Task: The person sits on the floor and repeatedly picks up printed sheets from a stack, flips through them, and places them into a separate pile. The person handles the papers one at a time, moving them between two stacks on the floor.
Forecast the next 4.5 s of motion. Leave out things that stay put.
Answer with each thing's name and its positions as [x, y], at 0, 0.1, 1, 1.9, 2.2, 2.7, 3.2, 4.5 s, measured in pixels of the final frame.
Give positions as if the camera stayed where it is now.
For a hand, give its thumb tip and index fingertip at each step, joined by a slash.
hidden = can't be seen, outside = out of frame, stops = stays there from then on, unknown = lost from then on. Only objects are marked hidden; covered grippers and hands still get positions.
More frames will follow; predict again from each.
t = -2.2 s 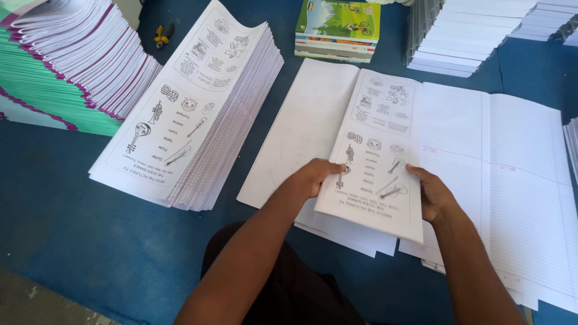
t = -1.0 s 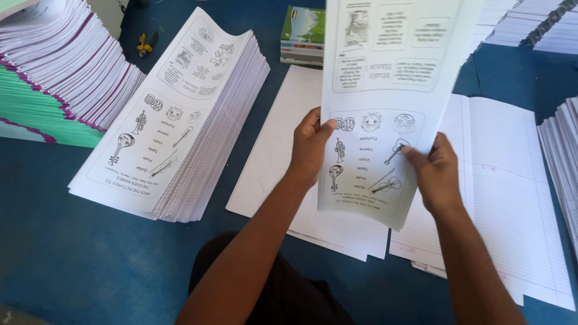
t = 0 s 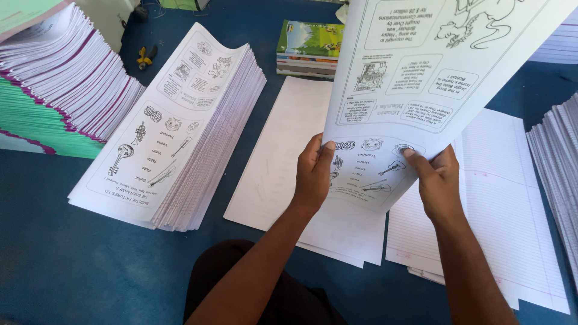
folded booklet with printed picture cover: [387, 132] [386, 132] [382, 126] [302, 62] [239, 54] [163, 95] [164, 114] [171, 111]
left hand: [331, 144]/[339, 137] [332, 145]/[339, 137] [327, 157]/[330, 155] [245, 99]/[249, 101] [177, 87]/[176, 94] [102, 115]/[100, 121] [114, 131]/[109, 130] [151, 126]/[135, 101]
right hand: [409, 153]/[416, 135] [407, 154]/[414, 139] [393, 165]/[395, 153] [309, 133]/[314, 124] [241, 125]/[247, 113] [156, 165]/[174, 138] [151, 171]/[170, 150] [203, 162]/[224, 143]

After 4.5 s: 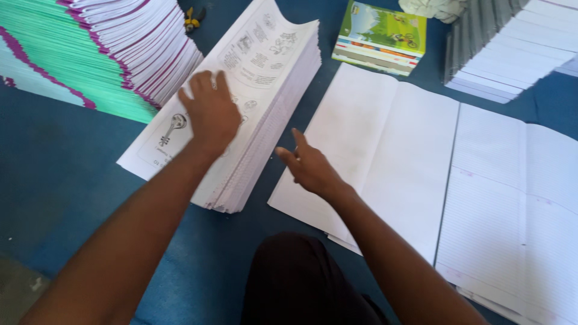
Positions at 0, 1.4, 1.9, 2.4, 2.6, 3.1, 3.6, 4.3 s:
left hand: [226, 102]/[217, 72] [411, 239]/[407, 223] [412, 240]/[407, 225] [458, 236]/[446, 240] [474, 227]/[458, 241] [473, 237]/[458, 236] [470, 236]/[459, 241] [474, 239]/[464, 245]
right hand: [280, 151]/[298, 133] [473, 291]/[471, 273] [478, 275]/[480, 269] [501, 273]/[510, 281] [506, 274]/[511, 275] [510, 286]/[514, 268] outside outside

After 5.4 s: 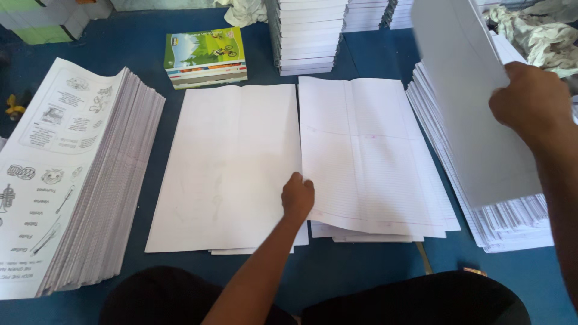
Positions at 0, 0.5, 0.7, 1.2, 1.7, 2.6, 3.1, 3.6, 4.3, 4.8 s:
large ruled sheet: [360, 149] [339, 153] [343, 152] [343, 154] [342, 155] [360, 149] [371, 155] [373, 155] [372, 150] [369, 148]
folded bundle of ruled pages: [474, 104] [383, 129] [382, 142] [383, 153] [384, 156] [395, 164] hidden hidden hidden hidden
left hand: [308, 181]/[303, 184] [288, 187]/[284, 189] [289, 188]/[285, 189] [289, 188]/[284, 189] [289, 187]/[285, 192] [373, 183]/[371, 191] [378, 178]/[375, 195] [350, 193]/[347, 194] [346, 196]/[345, 198] [341, 197]/[340, 197]
right hand: [498, 94]/[506, 75] [406, 136]/[413, 126] [401, 151]/[410, 141] [402, 160]/[412, 151] [404, 165]/[413, 160] [399, 180]/[404, 182] [409, 156]/[406, 178] [400, 182]/[404, 181] [400, 175]/[406, 178] [391, 177]/[397, 185]

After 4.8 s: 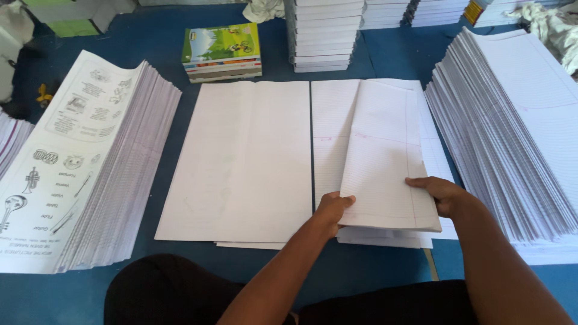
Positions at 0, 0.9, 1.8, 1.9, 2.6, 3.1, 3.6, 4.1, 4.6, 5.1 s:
large ruled sheet: [387, 149] [328, 140] [303, 156] [304, 154] [303, 156] [303, 156] [303, 157] [301, 158] [275, 156] [273, 157]
left hand: [354, 197]/[353, 198] [195, 190]/[194, 191] [174, 198]/[159, 191] [172, 197]/[160, 191] [164, 187]/[162, 189] [172, 194]/[166, 186] [168, 190]/[167, 187] [186, 184]/[176, 188] [196, 177]/[190, 183] [215, 169]/[219, 173]
right hand: [407, 180]/[414, 188] [345, 171]/[350, 166] [321, 186]/[327, 182] [321, 186]/[328, 183] [320, 187]/[328, 183] [320, 188]/[328, 183] [319, 189]/[328, 184] [318, 186]/[327, 181] [294, 184]/[298, 179] [290, 184]/[294, 179]

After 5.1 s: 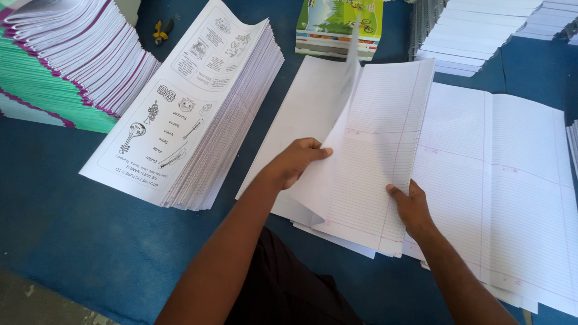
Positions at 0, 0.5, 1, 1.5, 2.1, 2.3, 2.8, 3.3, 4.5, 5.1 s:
large ruled sheet: [377, 152] [398, 153] hidden hidden hidden hidden hidden hidden hidden hidden
printed picture cover sheet with blank back: [336, 144] [363, 138] [376, 149] [377, 153] [383, 148] [384, 147] [384, 147] [389, 149] [421, 92] [424, 101]
left hand: [332, 151]/[329, 154] [365, 173]/[361, 176] [382, 187]/[375, 198] [340, 167]/[342, 171] [340, 161]/[341, 162] [346, 161]/[347, 165] [352, 168]/[352, 170] [357, 177]/[356, 172] [372, 117]/[376, 109] [366, 116]/[373, 112]
right hand: [390, 186]/[392, 181] [389, 188]/[391, 183] [401, 181]/[392, 183] [393, 193]/[395, 187] [404, 186]/[401, 181] [405, 183]/[401, 181] [418, 176]/[411, 181] [416, 185]/[416, 177] [448, 153]/[454, 141] [467, 137]/[470, 124]

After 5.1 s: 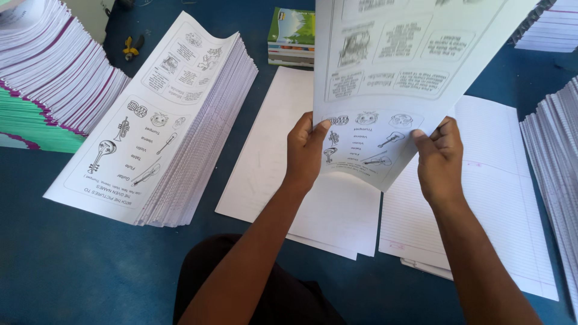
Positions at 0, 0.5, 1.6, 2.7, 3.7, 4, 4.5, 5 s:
printed picture cover sheet with blank back: [377, 105] [380, 120] [378, 111] [269, 59] [151, 109] [151, 114] [157, 115] [161, 113]
left hand: [327, 122]/[334, 117] [328, 132]/[335, 128] [325, 140]/[323, 137] [220, 89]/[220, 87] [101, 132]/[100, 125] [105, 133]/[94, 117] [115, 130]/[101, 117] [121, 139]/[103, 121]
right hand: [418, 134]/[419, 122] [407, 140]/[417, 117] [392, 156]/[394, 139] [281, 130]/[280, 121] [154, 161]/[168, 151] [157, 172]/[168, 146] [160, 163]/[174, 143] [204, 171]/[219, 151]

